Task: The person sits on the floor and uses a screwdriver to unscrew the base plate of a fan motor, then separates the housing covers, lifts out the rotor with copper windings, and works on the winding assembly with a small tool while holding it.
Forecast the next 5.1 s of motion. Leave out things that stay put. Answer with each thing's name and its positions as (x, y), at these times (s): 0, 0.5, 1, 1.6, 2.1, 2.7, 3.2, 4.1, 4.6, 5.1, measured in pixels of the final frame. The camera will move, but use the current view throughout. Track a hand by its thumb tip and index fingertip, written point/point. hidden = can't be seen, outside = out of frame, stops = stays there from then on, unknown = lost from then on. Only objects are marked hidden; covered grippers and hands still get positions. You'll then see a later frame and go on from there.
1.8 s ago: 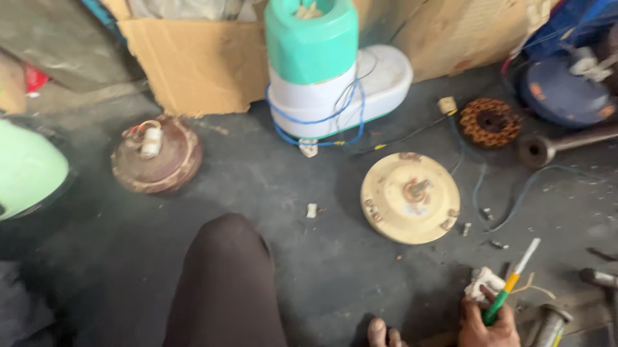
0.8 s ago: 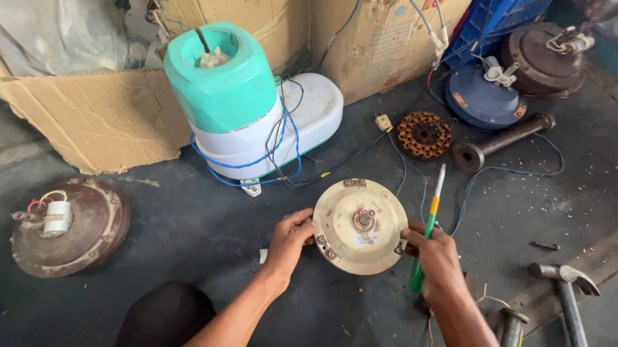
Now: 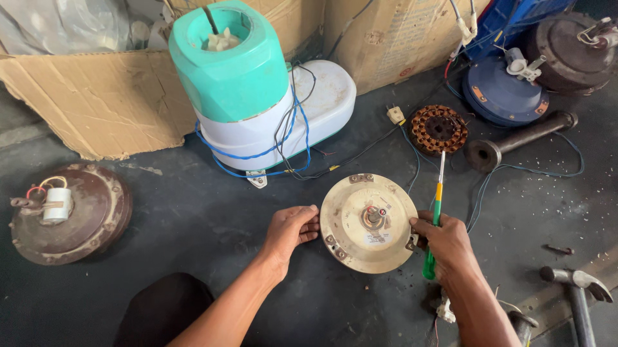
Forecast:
cream fan motor cover with copper windings and shaft: (369, 223) (368, 225) (373, 228) (304, 240) (267, 224) (249, 211) (242, 211) stops
green-handled screwdriver: (436, 214) (438, 214) (458, 218) (362, 235) (378, 250) outside stops
small metal screw: (430, 243) (430, 243) (430, 243) (430, 243) (430, 243) (430, 243) (430, 243) (428, 253) (428, 257) (402, 229)
left hand: (312, 205)/(319, 215) (313, 210)/(316, 219) (313, 205)/(320, 215) (262, 188)/(284, 203) (246, 197)/(253, 198) (225, 197)/(238, 192) (220, 186)/(236, 185) (225, 184)/(242, 185) (226, 182)/(243, 184) (229, 181)/(245, 184)
right hand: (412, 220)/(411, 216) (413, 221)/(413, 209) (429, 224)/(423, 211) (330, 238)/(327, 213) (355, 279)/(357, 262) (370, 297)/(380, 272) (364, 268)/(368, 243) (433, 253)/(438, 248) (437, 263)/(433, 252) (422, 256)/(423, 242)

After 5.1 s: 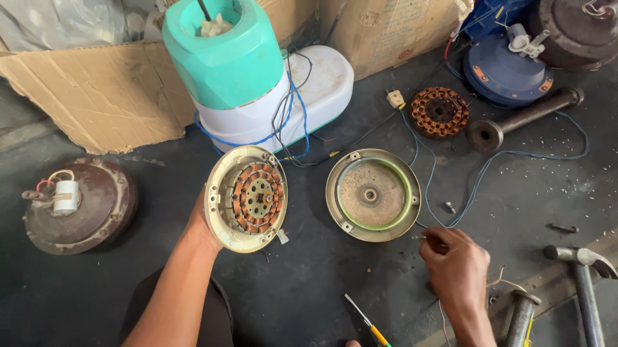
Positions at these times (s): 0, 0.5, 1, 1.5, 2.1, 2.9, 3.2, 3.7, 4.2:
cream fan motor cover with copper windings and shaft: (246, 199) (246, 199) (247, 199) (264, 198) (330, 206) (311, 208) (313, 209) stops
cream fan motor cover with green inner ring: (373, 195) (373, 195) (373, 195) (433, 191) (446, 191) stops
small metal screw: (405, 214) (379, 188) (379, 188) hidden hidden hidden hidden hidden hidden
left hand: (231, 171)/(247, 174) (229, 172)/(247, 175) (232, 172)/(249, 175) (247, 181)/(262, 176) (304, 201)/(318, 199) (281, 193)/(288, 199) (281, 170)/(298, 179) stops
right hand: (425, 240)/(425, 227) (443, 219)/(438, 207) (367, 239)/(369, 214) (408, 226)/(417, 206) (351, 216)/(356, 196) (327, 207)/(330, 198) (323, 207)/(326, 199) (438, 189)/(444, 183) (449, 197)/(453, 191)

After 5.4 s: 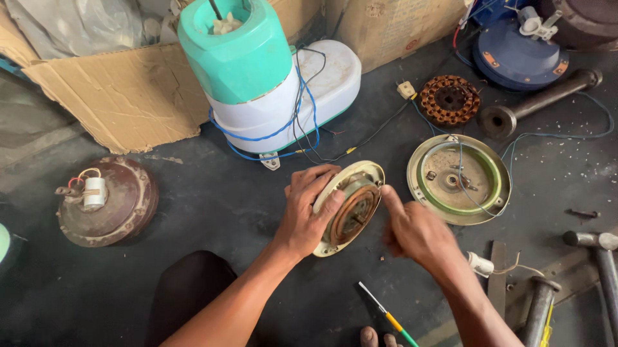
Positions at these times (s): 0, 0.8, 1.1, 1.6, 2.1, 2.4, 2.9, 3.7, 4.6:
cream fan motor cover with copper windings and shaft: (349, 208) (344, 207) (348, 207) (359, 209) (368, 223) (357, 216) (346, 192) (348, 195) (322, 217)
left hand: (340, 195)/(340, 174) (339, 193)/(336, 174) (343, 197)/(341, 176) (357, 212)/(353, 183) (357, 238)/(360, 203) (346, 201)/(351, 170) (348, 205)/(340, 174) (344, 201)/(341, 173) (302, 204)/(302, 201)
right hand: (388, 188)/(388, 236) (378, 231)/(381, 230) (353, 233)/(363, 221) (368, 223)/(363, 243) (410, 227)/(404, 212) (355, 262)/(377, 226) (366, 244)/(371, 213) (365, 220)/(361, 219) (366, 277)/(356, 267)

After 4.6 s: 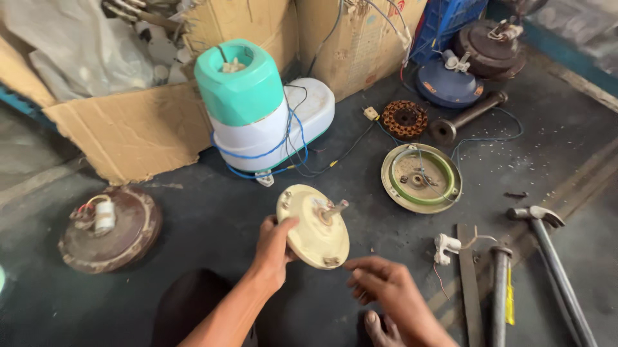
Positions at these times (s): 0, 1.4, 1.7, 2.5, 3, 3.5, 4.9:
cream fan motor cover with copper windings and shaft: (312, 227) (363, 230) (362, 227) (364, 231) stops
left hand: (294, 216)/(292, 215) (352, 221)/(356, 226) (355, 218)/(359, 224) (364, 226)/(365, 227) (369, 230)/(363, 231) (372, 236)/(364, 236) (367, 234)/(364, 233)
right hand: (359, 274)/(348, 269) (388, 202)/(384, 199) (400, 198)/(394, 196) (405, 209)/(403, 205) (396, 209)/(403, 208) (387, 217)/(394, 213) (377, 220)/(385, 210)

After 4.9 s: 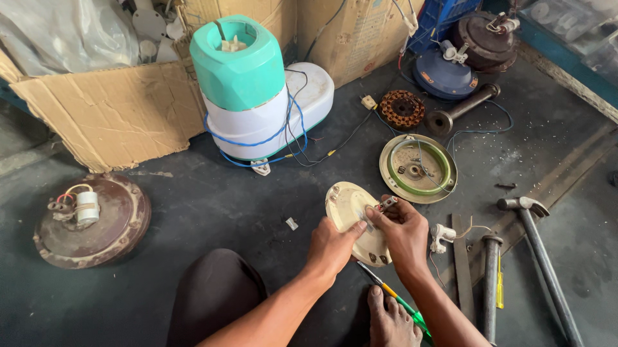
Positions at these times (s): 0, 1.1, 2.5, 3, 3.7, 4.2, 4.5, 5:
small yellow tester screwdriver: (500, 284) (500, 284) hidden (487, 242) (436, 220) (407, 218) (389, 216) (433, 197)
right hand: (373, 210)/(381, 200) (402, 197)/(398, 195) (501, 275)/(510, 283) (495, 251)/(501, 246) (435, 222)/(444, 217) (407, 238)/(396, 225) (374, 249)/(370, 235) (444, 192)/(443, 189)

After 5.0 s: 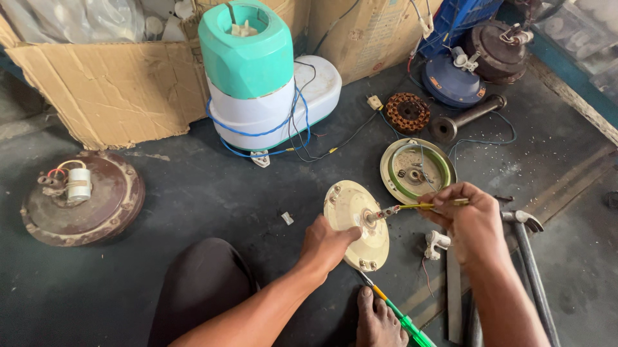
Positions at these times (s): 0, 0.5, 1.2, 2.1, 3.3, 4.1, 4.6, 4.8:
cream fan motor cover with copper windings and shaft: (356, 225) (354, 224) (354, 222) (371, 220) (360, 212) stops
small yellow tester screwdriver: (433, 204) (422, 211) (429, 220) (406, 240) (390, 234) (393, 232) (395, 241) (393, 230)
left hand: (360, 231)/(351, 226) (356, 228)/(350, 224) (355, 225)/(342, 225) (369, 222)/(362, 213) (370, 213)/(375, 201) (370, 211)/(374, 203) (374, 208)/(371, 204) (376, 208)/(372, 205)
right hand: (442, 199)/(441, 196) (436, 203)/(431, 200) (406, 219)/(404, 206) (421, 197)/(417, 194) (386, 193)/(383, 193) (383, 185)/(378, 185) (388, 189)/(387, 188) (387, 189)/(382, 191)

